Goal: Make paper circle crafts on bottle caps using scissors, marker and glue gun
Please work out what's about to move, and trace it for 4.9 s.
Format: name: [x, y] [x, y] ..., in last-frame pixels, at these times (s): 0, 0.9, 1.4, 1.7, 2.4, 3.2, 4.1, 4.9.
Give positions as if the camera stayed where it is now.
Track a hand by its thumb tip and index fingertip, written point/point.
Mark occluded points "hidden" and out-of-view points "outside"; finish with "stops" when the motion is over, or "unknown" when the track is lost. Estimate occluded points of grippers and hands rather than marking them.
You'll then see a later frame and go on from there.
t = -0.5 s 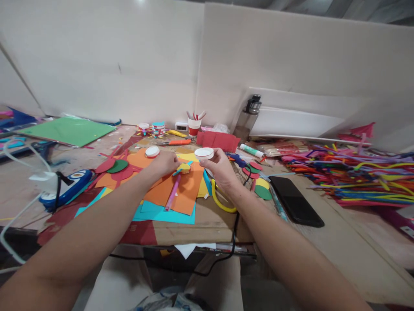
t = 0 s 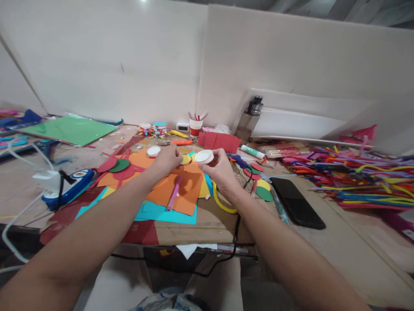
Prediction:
yellow circle craft with teal strip: [185, 160] [193, 158] [195, 155] [198, 157] [199, 156] [198, 156] [200, 150] [200, 154]
left hand: [178, 158]/[179, 159] [190, 153]/[196, 153] [194, 153]/[196, 152] [197, 156]/[200, 150] [200, 161]/[204, 152] [199, 159]/[203, 151] [200, 158]/[201, 152] [204, 161]/[201, 156]
right hand: [197, 164]/[208, 155] [201, 160]/[209, 152] [203, 162]/[210, 150] [205, 167]/[207, 154] [207, 170]/[202, 154] [206, 167]/[199, 149] [205, 157]/[205, 150] [204, 155]/[203, 156]

